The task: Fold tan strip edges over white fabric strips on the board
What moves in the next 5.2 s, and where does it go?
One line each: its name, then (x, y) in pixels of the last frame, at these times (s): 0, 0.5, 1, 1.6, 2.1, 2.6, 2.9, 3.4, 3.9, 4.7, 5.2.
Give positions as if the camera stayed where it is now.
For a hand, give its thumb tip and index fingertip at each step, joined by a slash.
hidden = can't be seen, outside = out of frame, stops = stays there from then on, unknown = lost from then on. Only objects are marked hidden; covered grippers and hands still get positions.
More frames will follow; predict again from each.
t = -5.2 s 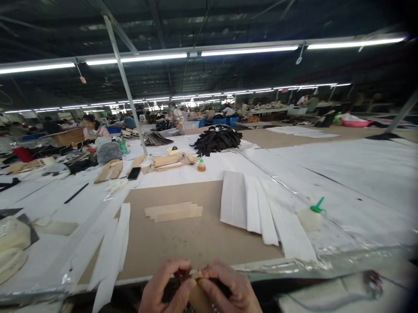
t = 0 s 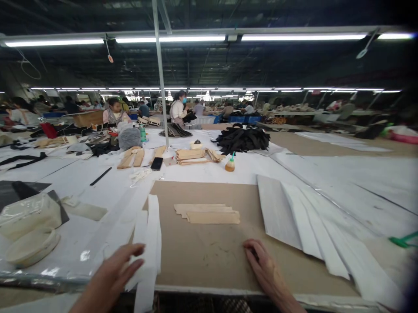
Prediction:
narrow tan strip: (214, 217) (214, 217) (214, 217) (220, 217) (216, 204) (157, 160) (198, 182) (200, 186) stops
wide tan strip: (207, 212) (207, 212) (207, 212) (207, 212) (207, 212) (207, 212) (207, 212) (207, 212) (221, 213) (207, 202) (129, 187)
right hand: (250, 250)/(246, 249) (256, 254)/(251, 255) (255, 249)/(244, 245) (241, 238)/(231, 227) (243, 236)/(230, 221) (239, 237)/(225, 221) (242, 238)/(227, 222) (245, 233)/(237, 221) (250, 244)/(237, 236) (244, 231)/(230, 217) (244, 231)/(231, 218)

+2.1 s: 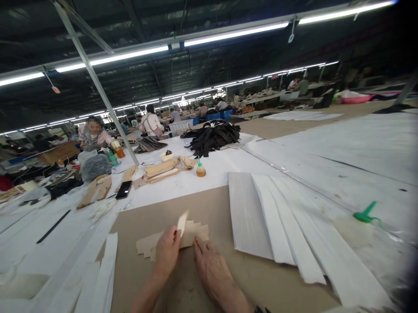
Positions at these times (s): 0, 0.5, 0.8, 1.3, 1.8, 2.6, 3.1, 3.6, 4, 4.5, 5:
narrow tan strip: (182, 224) (104, 193) (165, 201) (167, 204) stops
wide tan strip: (186, 238) (186, 238) (186, 238) (186, 238) (183, 237) (160, 230) (2, 270) outside outside outside outside
white fabric strip: (88, 290) (88, 290) (88, 290) (88, 290) (88, 290) (88, 290) (88, 290) (88, 290) (88, 290) (88, 290) outside
left hand: (179, 230)/(179, 235) (105, 191)/(104, 191) (171, 198)/(169, 195) (190, 250)/(196, 248) (189, 239)/(191, 242) (148, 227)/(148, 230) (6, 279)/(10, 277) outside outside outside outside
right hand: (207, 261)/(193, 243) (208, 260)/(192, 243) (210, 260)/(193, 244) (208, 256)/(199, 243) (212, 272)/(199, 264) (208, 253)/(194, 238) (207, 253)/(193, 240) (224, 299)/(221, 285) (233, 311)/(228, 276) unknown

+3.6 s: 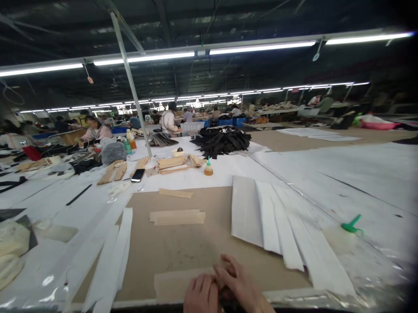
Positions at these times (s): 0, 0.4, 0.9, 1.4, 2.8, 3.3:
white fabric strip: (104, 263) (104, 263) (104, 263) (103, 263) (112, 266) (106, 280)
left hand: (213, 288)/(220, 288) (179, 298)/(184, 291) (132, 277)/(136, 265) (107, 267)/(108, 273) (108, 263)/(112, 266) (103, 269)/(102, 277)
right hand: (220, 264)/(218, 258) (225, 275)/(224, 252) unknown

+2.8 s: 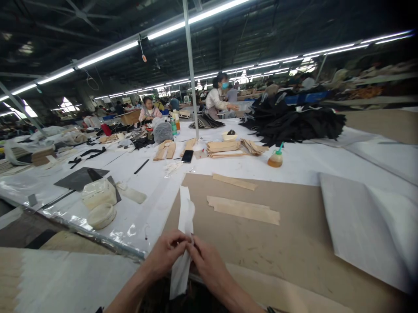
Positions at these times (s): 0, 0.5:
white fabric strip: (185, 242) (189, 267)
left hand: (188, 242)/(191, 246) (192, 251)/(188, 256)
right hand: (185, 242)/(180, 245) (185, 262)/(184, 263)

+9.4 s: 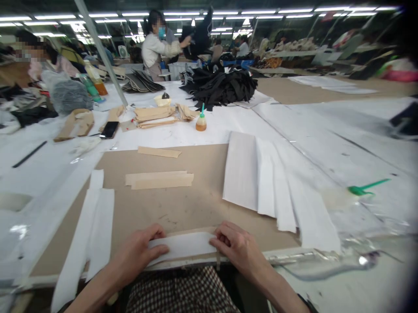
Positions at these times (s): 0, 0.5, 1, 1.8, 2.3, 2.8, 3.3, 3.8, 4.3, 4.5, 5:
wide tan strip: (185, 233) (185, 233) (185, 233) (185, 233) (185, 233) (176, 237) (175, 236) (175, 238) stops
white fabric strip: (185, 245) (176, 248) stops
left hand: (165, 246)/(162, 245) (139, 253)/(139, 241) (138, 257)/(139, 241) (136, 252)/(147, 241) (142, 263)/(158, 256) (143, 275)/(158, 259) (134, 273)/(161, 258) (189, 263)/(204, 254) (207, 258)/(215, 249) (212, 262)/(216, 248) (215, 262)/(217, 247)
right hand: (215, 239)/(220, 245) (210, 242)/(218, 246) (211, 242)/(217, 244) (218, 239)/(209, 234) (224, 243)/(209, 245) (154, 279)/(158, 251) (193, 274)/(209, 238) (235, 261)/(225, 248) (230, 258)/(220, 246) stops

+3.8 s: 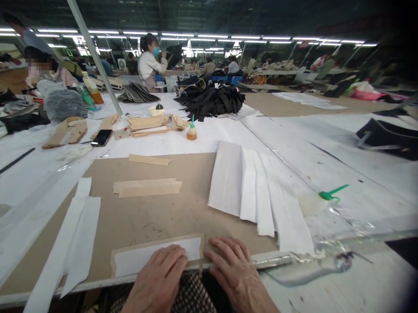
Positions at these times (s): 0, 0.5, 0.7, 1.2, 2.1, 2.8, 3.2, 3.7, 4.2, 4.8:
left hand: (169, 269)/(184, 260) (187, 263)/(195, 254) (192, 268)/(197, 253) (194, 267)/(198, 252) (191, 272)/(197, 260) (188, 277)/(196, 262) (188, 267)/(195, 262) (184, 260)/(194, 251) (186, 257)/(195, 249) (194, 260)/(198, 244)
right hand: (215, 266)/(206, 253) (211, 263)/(202, 252) (214, 262)/(202, 253) (214, 262)/(201, 251) (210, 258)/(198, 250) (211, 258)/(196, 256) (216, 256)/(200, 256) (213, 255)/(197, 244) (212, 254)/(197, 243) (215, 245)/(203, 237)

